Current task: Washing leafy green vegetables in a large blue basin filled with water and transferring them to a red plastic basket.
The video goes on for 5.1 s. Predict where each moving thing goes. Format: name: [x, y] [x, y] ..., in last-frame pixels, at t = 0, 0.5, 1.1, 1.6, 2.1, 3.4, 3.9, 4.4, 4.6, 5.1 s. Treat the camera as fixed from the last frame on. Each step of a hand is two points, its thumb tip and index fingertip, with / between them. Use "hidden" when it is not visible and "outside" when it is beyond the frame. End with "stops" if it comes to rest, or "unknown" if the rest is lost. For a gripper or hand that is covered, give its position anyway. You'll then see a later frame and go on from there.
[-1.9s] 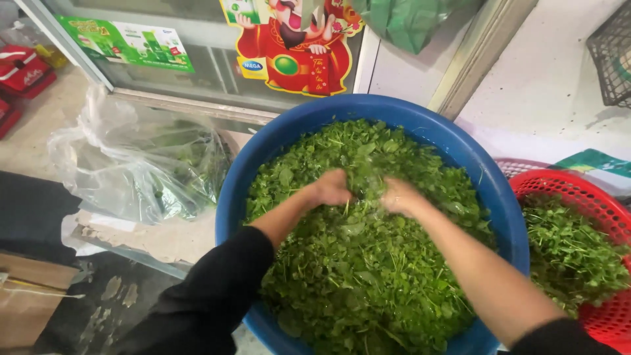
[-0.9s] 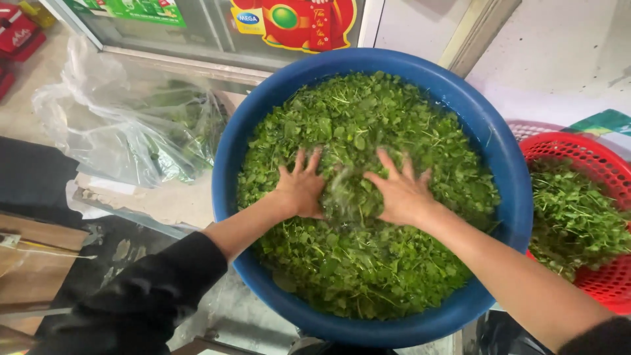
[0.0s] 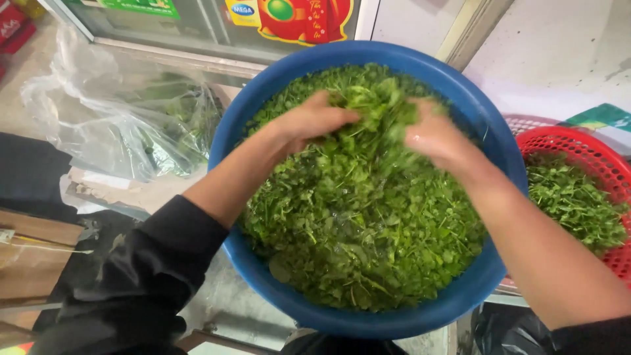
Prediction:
mass of loose leafy greens: [363, 187] [363, 193] [361, 191] [361, 185] [363, 190] [354, 208] [344, 185] stops
bunch of leafy greens: hidden hidden hidden hidden hidden [432, 110] outside [580, 198] [566, 210] hidden
left hand: [368, 118]/[338, 107] [319, 218]/[294, 147] [362, 161]/[350, 161] [357, 107]/[326, 104] [323, 208]/[309, 154] [307, 114]/[305, 122] [321, 142]/[314, 139] [338, 143]/[322, 141] [335, 148]/[315, 142] [324, 145]/[315, 132]
right hand: [405, 158]/[398, 106] [387, 194]/[425, 159] [365, 171]/[385, 165] [399, 132]/[429, 122] [383, 191]/[387, 158] [444, 105]/[456, 102] outside [579, 203]/[619, 200] [591, 240]/[622, 221] [626, 202]/[619, 200]

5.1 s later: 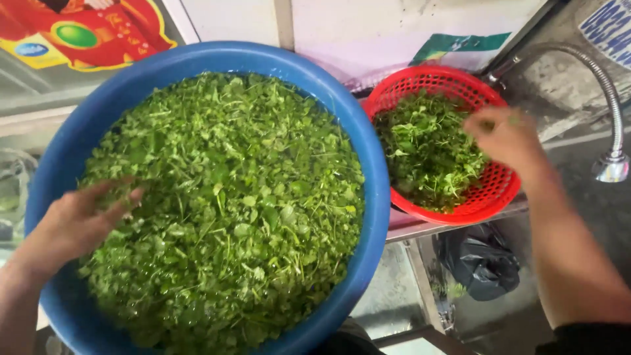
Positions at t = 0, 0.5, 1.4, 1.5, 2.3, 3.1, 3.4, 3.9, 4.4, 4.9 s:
mass of loose leafy greens: [222, 209] [234, 209] [229, 210] [225, 215] [254, 206] [222, 213] [227, 214] [244, 196] [220, 216] [244, 205]
left hand: [138, 199]/[134, 183] [151, 305]/[100, 228] [173, 219]/[163, 183] [141, 194]/[140, 175] [184, 232]/[181, 193] [118, 188]/[110, 161] [154, 331]/[119, 267] [234, 303]/[228, 293] [149, 192]/[131, 177] [201, 230]/[174, 187]
right hand: [464, 128]/[460, 127] [324, 162]/[322, 138] [165, 219]/[233, 159] [182, 179]/[249, 131] [223, 193]/[238, 138] [179, 160]/[236, 120] [250, 233]/[288, 168] [227, 288]/[285, 244] [183, 182]/[219, 130] [243, 199]/[242, 156]

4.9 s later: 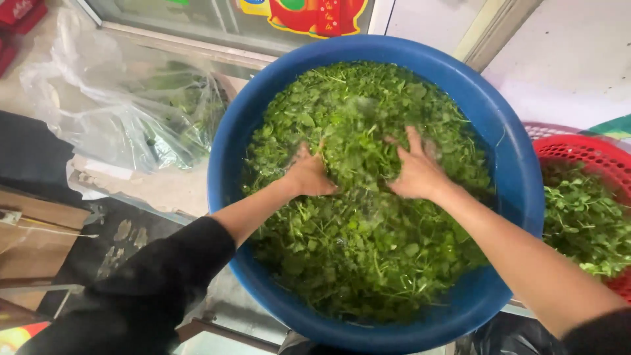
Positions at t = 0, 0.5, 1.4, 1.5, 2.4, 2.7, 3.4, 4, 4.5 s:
bunch of leafy greens: hidden hidden [424, 134] [426, 135] [616, 201] [588, 211] [585, 208] hidden hidden
left hand: [335, 194]/[324, 148] [368, 129]/[355, 121] [453, 85]/[447, 99] [432, 50]/[421, 73] [318, 130]/[308, 139] [328, 140]/[305, 155] [339, 157]/[331, 145] [326, 127]/[297, 102] [370, 96]/[349, 110]
right hand: [386, 185]/[398, 147] [405, 124]/[421, 123] [431, 120]/[415, 127] [446, 119]/[430, 126] outside [570, 204]/[594, 169] [623, 223]/[605, 207] [498, 135]/[490, 117] [379, 116]/[404, 125]

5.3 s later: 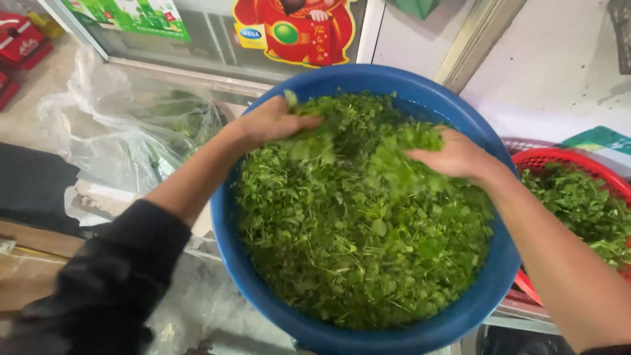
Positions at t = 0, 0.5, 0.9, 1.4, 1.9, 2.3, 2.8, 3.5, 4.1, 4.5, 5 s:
bunch of leafy greens: hidden hidden hidden hidden hidden hidden [388, 140] [431, 106] outside [579, 241] [591, 234]
left hand: [323, 122]/[303, 120] [339, 235]/[311, 177] [359, 191]/[335, 166] [360, 122]/[331, 101] [306, 210]/[270, 179] [347, 145]/[328, 165] [427, 79]/[409, 117] [300, 118]/[279, 153] [325, 178]/[309, 171] [348, 176]/[333, 165] [354, 182]/[338, 169]
right hand: [408, 150]/[441, 133] [390, 206]/[404, 177] [373, 174]/[392, 165] [395, 162]/[418, 140] [411, 195]/[446, 167] [388, 161]/[417, 179] [368, 153]/[363, 151] [427, 106]/[419, 106] outside [580, 242]/[597, 223] outside

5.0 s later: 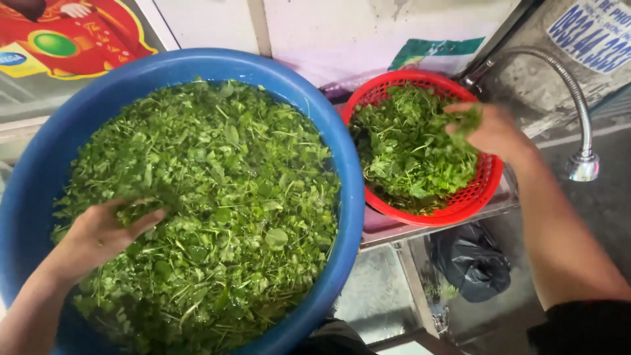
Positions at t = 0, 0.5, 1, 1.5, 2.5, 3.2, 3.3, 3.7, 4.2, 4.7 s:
mass of loose leafy greens: [202, 217] [200, 225] [208, 221] [184, 226] [209, 209] [182, 230] [189, 234] [199, 232] [223, 217] [193, 231]
left hand: [164, 214]/[154, 202] [120, 246]/[89, 218] [160, 259]/[146, 243] [163, 183]/[153, 178] [166, 159]/[136, 129] [67, 139]/[76, 136] [88, 173]/[79, 160] [171, 217]/[130, 174] [195, 202]/[193, 185] [102, 182]/[122, 192]
right hand: [444, 135]/[440, 118] [333, 89]/[330, 81] [213, 193]/[274, 176] [136, 224]/[171, 184] [127, 135]/[194, 114] [173, 141]/[212, 104] [196, 152]/[229, 117] [181, 198]/[220, 164] [220, 181]/[219, 172] [180, 164]/[245, 146]

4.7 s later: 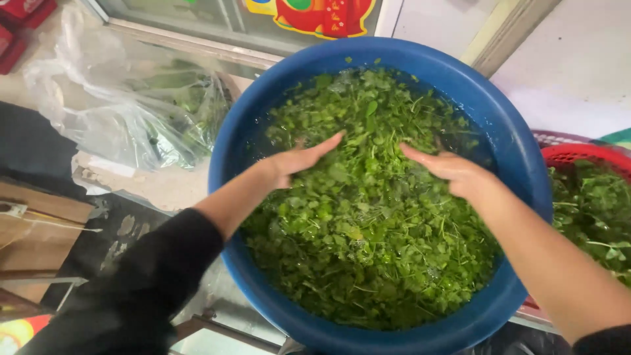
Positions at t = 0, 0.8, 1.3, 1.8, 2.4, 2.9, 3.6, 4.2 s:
bunch of leafy greens: hidden [449, 78] [457, 126] outside [581, 228] hidden hidden hidden
left hand: [349, 129]/[322, 139] outside/[503, 55] [326, 112]/[323, 107] [330, 160]/[323, 152] [322, 168]/[312, 153] [317, 169]/[284, 133] [354, 285]/[330, 255] [380, 157]/[334, 163]
right hand: [396, 141]/[433, 149] [424, 75]/[439, 68] [483, 178]/[481, 126] outside outside [496, 153]/[495, 138] [394, 253]/[438, 235] [404, 190]/[444, 155]

